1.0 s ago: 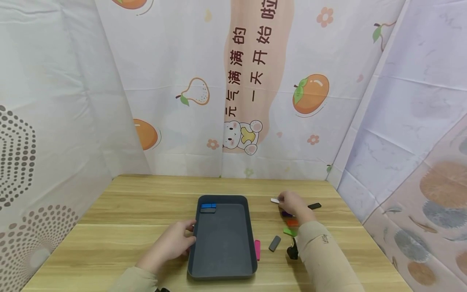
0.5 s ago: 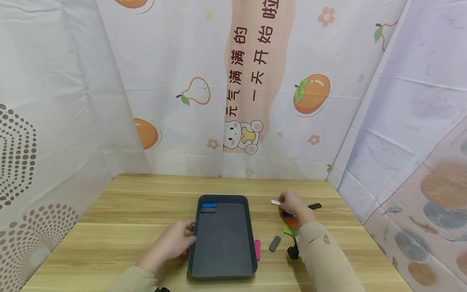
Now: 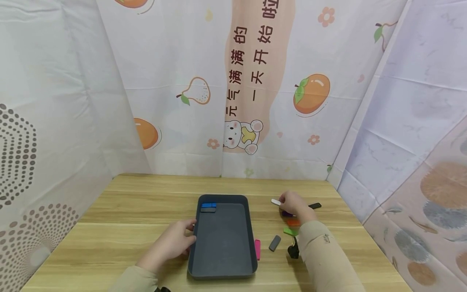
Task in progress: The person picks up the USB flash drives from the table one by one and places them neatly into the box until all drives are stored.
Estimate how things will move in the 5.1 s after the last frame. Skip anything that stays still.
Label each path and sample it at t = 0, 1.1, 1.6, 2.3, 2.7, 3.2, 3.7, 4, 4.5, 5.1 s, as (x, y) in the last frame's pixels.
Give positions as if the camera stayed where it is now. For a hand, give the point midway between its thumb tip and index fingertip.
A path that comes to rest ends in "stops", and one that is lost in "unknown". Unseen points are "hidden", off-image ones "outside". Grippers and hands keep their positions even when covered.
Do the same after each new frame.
white USB flash drive: (277, 202) (278, 198) (277, 190) (271, 185) (267, 184) (260, 183) (252, 184) (245, 185) (236, 186) (225, 189)
right hand: (279, 208) (279, 204) (278, 196) (272, 190) (269, 189) (262, 189) (254, 189) (247, 190) (237, 191) (226, 193)

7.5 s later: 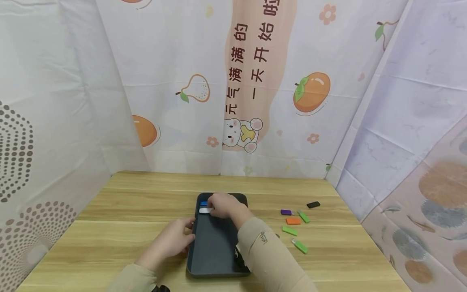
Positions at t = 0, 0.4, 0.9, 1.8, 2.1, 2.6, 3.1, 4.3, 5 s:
right hand: (208, 213) (207, 215) (207, 214) (207, 215) (207, 214) (208, 206) (216, 198) (245, 188) (257, 194)

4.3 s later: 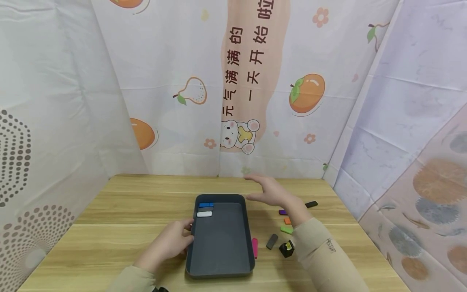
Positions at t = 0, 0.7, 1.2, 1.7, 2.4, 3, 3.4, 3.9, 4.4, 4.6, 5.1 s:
right hand: (243, 189) (255, 195) (260, 205) (261, 216) (262, 231) (259, 245) (258, 249) (260, 247) (263, 241) stops

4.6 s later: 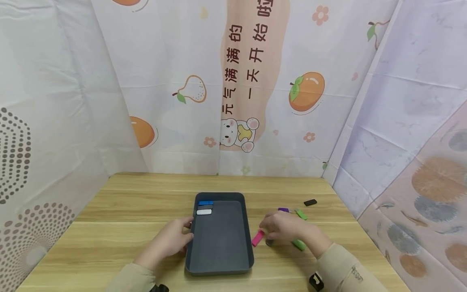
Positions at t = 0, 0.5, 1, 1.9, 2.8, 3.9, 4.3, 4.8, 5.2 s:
pink USB flash drive: (258, 238) (258, 238) (258, 238) (258, 237) (261, 233) (266, 216) (264, 213) (261, 210) (257, 209)
right hand: (262, 236) (259, 238) (259, 241) (259, 241) (262, 236) (269, 221) (267, 217) (263, 214) (258, 213)

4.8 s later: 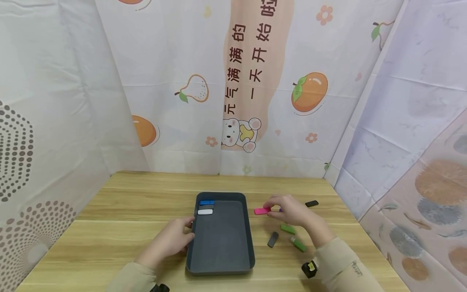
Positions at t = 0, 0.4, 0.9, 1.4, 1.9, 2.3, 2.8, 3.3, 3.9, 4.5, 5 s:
pink USB flash drive: (263, 211) (258, 210) (252, 208) (246, 206) (239, 206) (234, 206) (225, 205) (217, 203) (212, 201) (208, 204) (206, 210)
right hand: (264, 215) (260, 214) (254, 213) (247, 212) (240, 210) (235, 210) (226, 208) (219, 206) (213, 204) (210, 208) (208, 213)

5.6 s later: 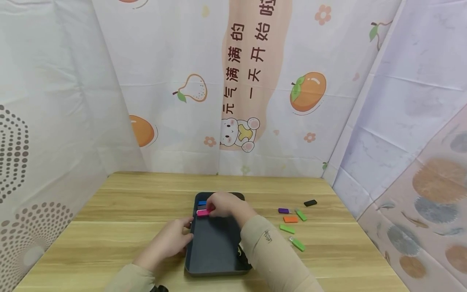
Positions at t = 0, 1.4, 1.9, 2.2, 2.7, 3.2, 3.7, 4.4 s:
right hand: (206, 217) (204, 220) (205, 219) (207, 214) (210, 206) (220, 197) (234, 191) (249, 191)

